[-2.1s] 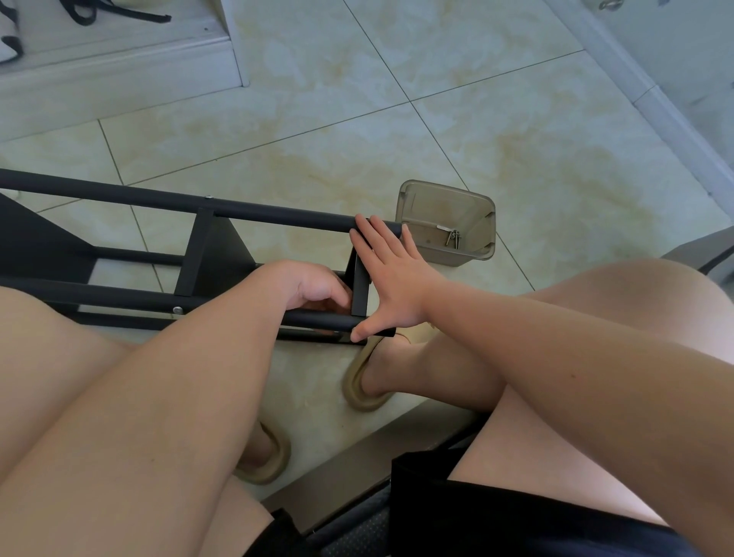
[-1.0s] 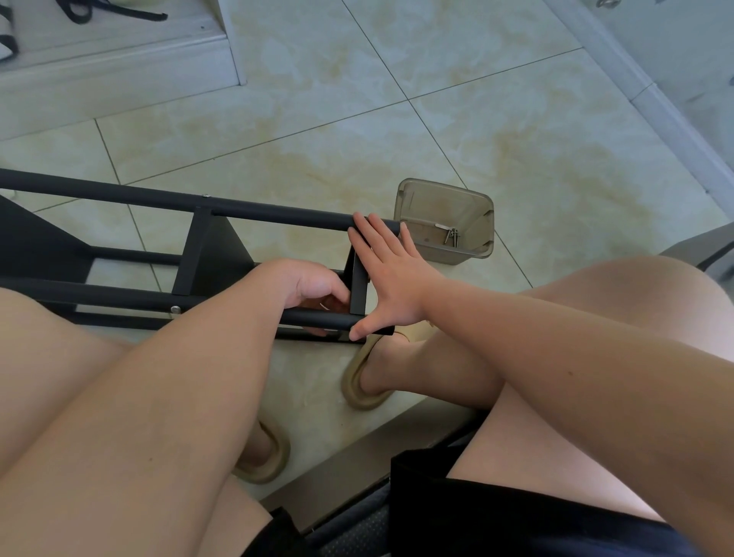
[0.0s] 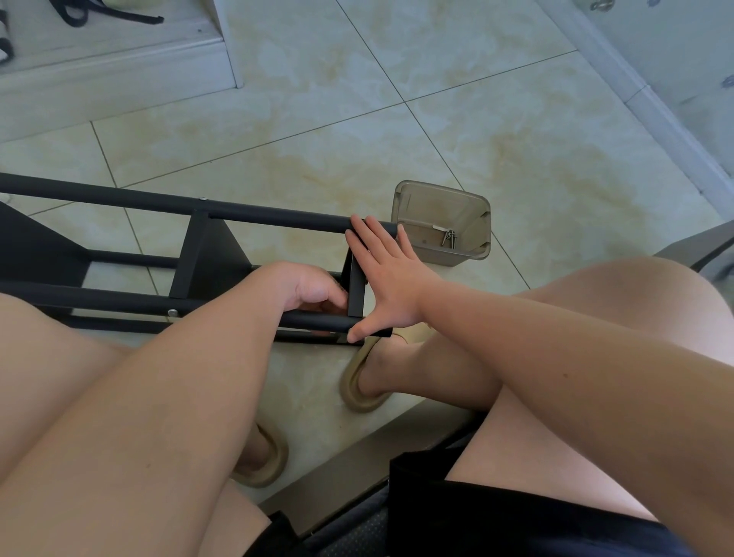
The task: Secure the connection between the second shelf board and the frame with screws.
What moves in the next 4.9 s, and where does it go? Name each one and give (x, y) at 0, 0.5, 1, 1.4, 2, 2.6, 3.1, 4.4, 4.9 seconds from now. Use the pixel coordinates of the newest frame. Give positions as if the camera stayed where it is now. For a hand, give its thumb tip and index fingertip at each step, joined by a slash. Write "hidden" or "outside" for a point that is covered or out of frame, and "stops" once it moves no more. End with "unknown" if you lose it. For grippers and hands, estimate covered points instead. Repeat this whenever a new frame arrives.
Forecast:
black three-tier shelf rack: (203, 265) (203, 265) (204, 265) (204, 265) (203, 265) (204, 265) (203, 265) (172, 179) (173, 194)
left hand: (344, 314)/(351, 318) (346, 310)/(353, 317) (340, 313)/(354, 314) (346, 308)/(353, 313) (342, 314)/(355, 315) (344, 314)/(351, 317) (340, 314)/(355, 315) (164, 196)/(161, 183) (133, 166)/(131, 142)
right hand: (342, 338)/(351, 228) (343, 339)/(350, 228) (343, 338)/(350, 228) (344, 339)/(351, 228) (343, 338)/(351, 228) (342, 338)/(351, 228) (343, 337)/(350, 228) (327, 138)/(333, 129) (339, 111)/(333, 95)

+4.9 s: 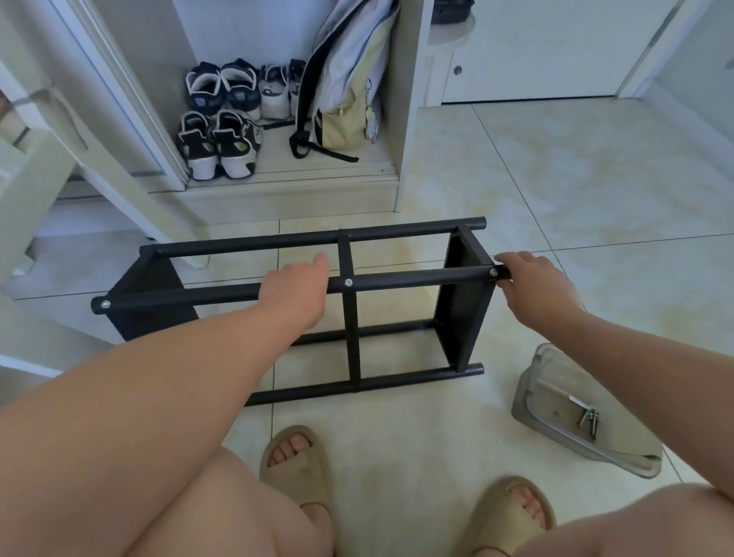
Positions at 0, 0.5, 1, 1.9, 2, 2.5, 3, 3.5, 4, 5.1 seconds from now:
black three-tier shelf rack: (327, 312) (325, 334) (335, 313) (324, 301) (324, 301) (324, 301) (324, 301) (324, 301) (323, 303) (315, 296)
silver screw: hidden hidden hidden hidden hidden hidden hidden (589, 359) (534, 328) (470, 351)
left hand: (310, 290)/(316, 272) (301, 272)/(313, 258) (311, 254)/(324, 240) (485, 297)/(482, 263) (521, 326)/(518, 288) (542, 428)/(547, 405) (538, 421)/(531, 414) (513, 364)/(524, 356) (460, 339)/(459, 326) (463, 331)/(457, 346)
right hand: (504, 277)/(500, 259) (458, 288)/(469, 245) (419, 253)/(439, 227) (545, 315)/(556, 280) (571, 338)/(581, 305) (600, 411)/(594, 408) (592, 416)/(584, 408) (602, 370)/(589, 367) (535, 337)/(525, 340) (474, 360)/(481, 362)

